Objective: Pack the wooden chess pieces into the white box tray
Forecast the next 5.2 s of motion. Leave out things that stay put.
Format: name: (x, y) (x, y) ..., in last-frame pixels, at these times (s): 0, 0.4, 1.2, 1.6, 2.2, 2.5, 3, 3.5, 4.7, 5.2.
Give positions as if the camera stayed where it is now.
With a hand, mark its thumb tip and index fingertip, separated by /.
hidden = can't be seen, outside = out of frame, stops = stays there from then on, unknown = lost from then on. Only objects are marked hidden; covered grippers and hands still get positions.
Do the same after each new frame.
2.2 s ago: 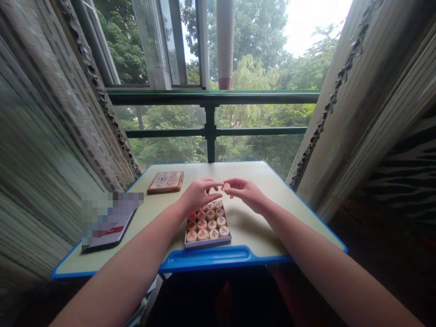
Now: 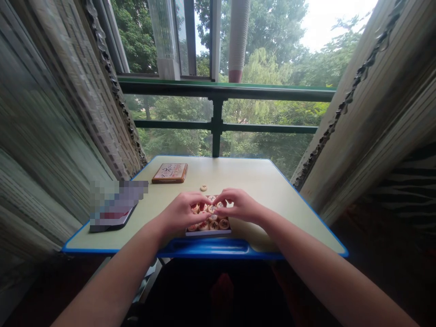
round wooden chess piece: (203, 188) (203, 188) (203, 188) (203, 188) (203, 188) (205, 185) (208, 181) (219, 181) (213, 207) (212, 205)
left hand: (210, 213)/(213, 206) (206, 212)/(211, 212) (206, 212)/(212, 214) (204, 210)/(210, 211) (196, 182)/(205, 179) (199, 187)/(210, 186) (212, 186)/(214, 180) (221, 183)/(222, 175) (207, 214)/(211, 207) (204, 220)/(212, 217)
right hand: (215, 212)/(213, 206) (215, 215)/(213, 210) (215, 217)/(213, 212) (216, 215)/(214, 211) (221, 194)/(219, 194) (223, 189)/(220, 190) (223, 187)/(220, 188) (223, 184)/(221, 181) (219, 214)/(218, 208) (216, 226)/(217, 220)

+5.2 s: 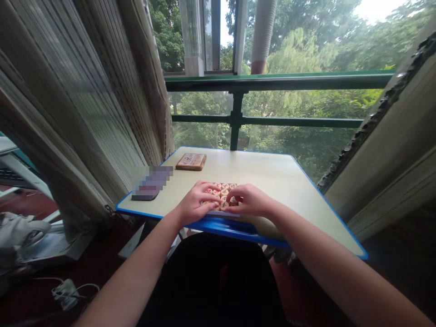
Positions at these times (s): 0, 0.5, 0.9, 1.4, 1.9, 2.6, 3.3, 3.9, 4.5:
left hand: (215, 203)/(223, 202) (215, 205)/(223, 206) (216, 204)/(224, 205) (220, 202)/(227, 197) (221, 202)/(228, 198) (220, 201)/(226, 200) (217, 192)/(218, 184) (209, 214)/(210, 176) (218, 187)/(216, 180)
right hand: (226, 209)/(228, 206) (227, 209)/(227, 207) (229, 210)/(224, 194) (233, 220)/(223, 184) (233, 220)/(223, 185) (233, 220)/(223, 187) (232, 219)/(223, 186) (235, 219)/(225, 180) (232, 195)/(227, 181)

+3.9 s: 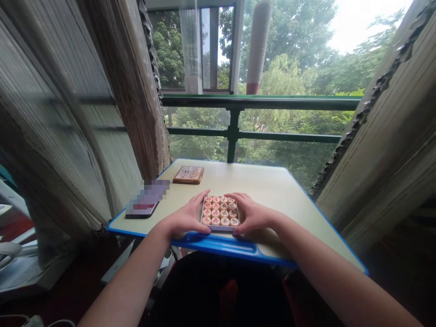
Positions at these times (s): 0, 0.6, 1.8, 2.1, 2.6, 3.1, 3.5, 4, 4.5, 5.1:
left hand: (209, 230)/(209, 190) (218, 201)/(215, 193) (216, 196)/(217, 197) (216, 197)/(217, 199) (214, 194)/(215, 197) (215, 194)/(216, 197) (213, 197)/(216, 199) (212, 198)/(217, 200) (208, 196)/(216, 200) (202, 195)/(213, 199)
right hand: (236, 235)/(225, 194) (232, 209)/(227, 195) (227, 198)/(222, 199) (227, 198)/(221, 199) (228, 197)/(224, 197) (226, 204)/(222, 205) (228, 203)/(221, 204) (228, 196)/(224, 197) (232, 191)/(228, 192) (232, 190)/(229, 192)

